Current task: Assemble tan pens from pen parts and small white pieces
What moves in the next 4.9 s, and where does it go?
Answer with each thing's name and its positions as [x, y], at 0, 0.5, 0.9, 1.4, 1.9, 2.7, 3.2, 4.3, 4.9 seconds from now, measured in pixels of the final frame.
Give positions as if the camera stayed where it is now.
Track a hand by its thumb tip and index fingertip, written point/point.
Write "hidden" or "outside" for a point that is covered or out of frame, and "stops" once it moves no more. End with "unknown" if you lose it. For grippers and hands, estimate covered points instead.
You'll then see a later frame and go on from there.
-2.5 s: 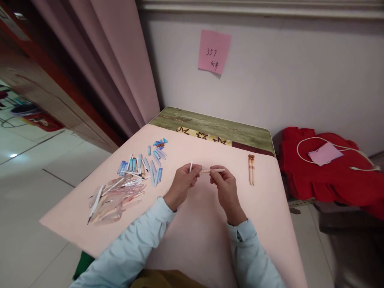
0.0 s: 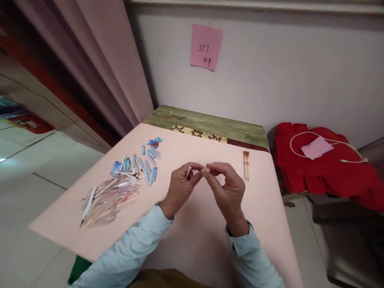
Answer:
tan pen barrel: [207, 170] [205, 170] [217, 169] [204, 168] [197, 171] [201, 171] [201, 173] [214, 166] [206, 167]
white pen refill: [188, 172] [188, 171] [172, 170] [177, 162] [173, 160] [184, 164] [190, 168] [196, 166] [191, 168]
left hand: [205, 173]/[203, 170] [202, 173]/[200, 171] [173, 158]/[177, 162] [174, 156]/[178, 154] [170, 155]/[173, 153] [187, 163]/[189, 164] [193, 168]/[194, 169] [186, 165]/[187, 166] [192, 167]/[192, 169]
right hand: [207, 173]/[207, 167] [205, 174]/[201, 169] [217, 168]/[214, 169] [209, 167]/[208, 168] [200, 172]/[200, 172] [199, 172]/[202, 170] [198, 175]/[200, 172] [213, 166]/[213, 163] [207, 169]/[209, 164]

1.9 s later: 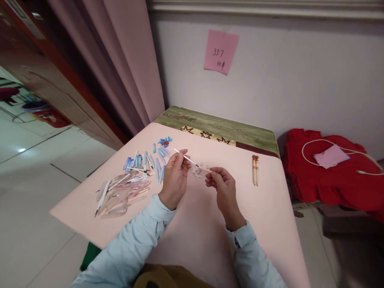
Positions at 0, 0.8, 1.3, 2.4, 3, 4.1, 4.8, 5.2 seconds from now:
tan pen barrel: [208, 170] [212, 171] [213, 172] [225, 166] [218, 167] [231, 164] [220, 172] [219, 172]
white pen refill: [186, 158] [197, 162] [202, 167] [207, 165] [203, 167] [201, 164] [189, 167] [189, 165]
left hand: [184, 153]/[186, 151] [200, 161]/[201, 162] [204, 168]/[205, 168] [197, 164]/[198, 165] [204, 166]/[203, 168] [196, 163]/[193, 167] [180, 163]/[181, 166] [181, 162]/[182, 165]
right hand: [211, 171]/[211, 172] [210, 172]/[213, 170] [210, 174]/[212, 171] [225, 166]/[224, 164] [219, 168]/[221, 165] [233, 165]/[234, 162] [218, 173]/[217, 172] [219, 169]/[220, 169]

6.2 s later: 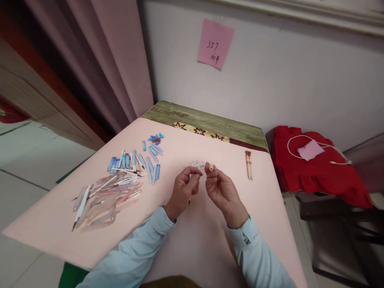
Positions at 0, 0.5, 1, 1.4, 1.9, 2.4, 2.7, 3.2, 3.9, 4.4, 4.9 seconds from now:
tan pen barrel: [211, 169] [211, 170] [211, 169] [202, 171] [189, 190] [194, 180] [201, 168] [191, 180] [202, 174] [197, 176] [195, 175]
white pen refill: [190, 196] [189, 198] [189, 198] [190, 196] [183, 185] [182, 189] [186, 190] [164, 168] [178, 188] [139, 165] hidden
left hand: [200, 174]/[200, 176] [200, 175]/[200, 177] [200, 175]/[201, 178] [197, 170]/[199, 169] [185, 164]/[186, 171] [184, 165]/[185, 167] [188, 165]/[190, 163] [152, 149]/[155, 150] [181, 180]/[177, 169] [136, 152]/[139, 151] [131, 144]/[131, 143]
right hand: [212, 167]/[212, 164] [211, 167]/[211, 164] [211, 166]/[212, 164] [201, 172]/[206, 171] [182, 191]/[190, 197] [193, 180]/[195, 180] [208, 169]/[208, 167] [196, 179]/[198, 180] [207, 175]/[208, 176] [202, 178]/[203, 178] [203, 176]/[203, 178]

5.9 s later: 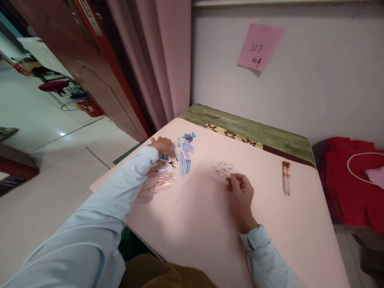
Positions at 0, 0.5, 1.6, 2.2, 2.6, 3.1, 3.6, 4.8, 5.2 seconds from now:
tan pen barrel: [225, 174] [225, 173] [226, 175] [226, 174] [226, 175] [227, 175] [227, 176] [238, 173] [246, 167]
white pen refill: hidden hidden hidden hidden hidden hidden [180, 158] [221, 161] [226, 163]
left hand: [176, 158]/[172, 149] [175, 158]/[173, 151] [179, 161]/[178, 162] [179, 163]/[176, 167] [180, 162]/[176, 165] [181, 164]/[177, 167] [181, 163]/[176, 165] [225, 159]/[225, 156] [224, 163]/[226, 163]
right hand: [232, 176]/[231, 177] [232, 175]/[231, 177] [232, 176]/[231, 177] [233, 176]/[232, 178] [233, 176]/[232, 178] [233, 177]/[232, 178] [233, 176]/[232, 178] [249, 173]/[246, 174] [253, 169]/[251, 167]

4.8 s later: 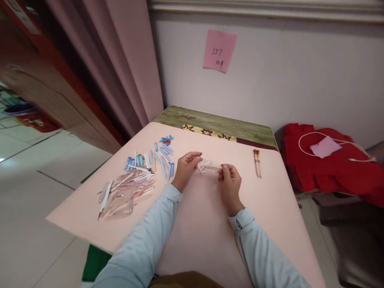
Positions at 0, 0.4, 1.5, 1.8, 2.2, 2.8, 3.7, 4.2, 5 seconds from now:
tan pen barrel: [215, 168] [222, 161] [212, 163] [211, 163] [218, 163] [221, 162] [223, 160] [217, 162] [210, 170]
white pen refill: [199, 159] [204, 160] [195, 154] [198, 156] [203, 159] [207, 162] [205, 158] [204, 160] [207, 170]
left hand: [202, 157]/[202, 154] [202, 162]/[204, 161] [189, 152]/[186, 142] [194, 151]/[193, 153] [200, 155]/[200, 158] [204, 159]/[204, 163] [199, 154]/[198, 159] [203, 156]/[204, 161] [211, 165]/[209, 172]
right hand: [224, 166]/[223, 167] [227, 162]/[227, 160] [215, 165]/[215, 164] [215, 165]/[215, 164] [220, 165]/[221, 163] [223, 162]/[224, 162] [225, 160]/[226, 160] [219, 163]/[222, 163] [209, 172]/[207, 168]

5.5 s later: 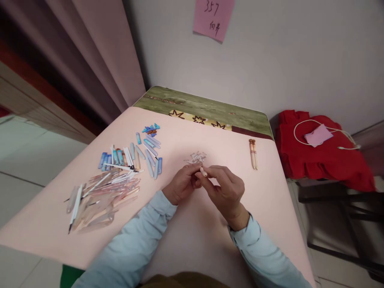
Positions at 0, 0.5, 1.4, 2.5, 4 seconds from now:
tan pen barrel: [203, 171] [207, 165] [213, 188] [217, 190] [216, 188]
white pen refill: [200, 169] [195, 160] [201, 185] stops
left hand: [203, 163]/[202, 173] [194, 155]/[196, 162] [200, 184]/[202, 186] [186, 206]/[190, 196] [116, 161]/[119, 153]
right hand: [202, 173]/[203, 171] [208, 167]/[210, 164] [216, 189]/[213, 187] [215, 192]/[217, 182] [214, 191]/[217, 182]

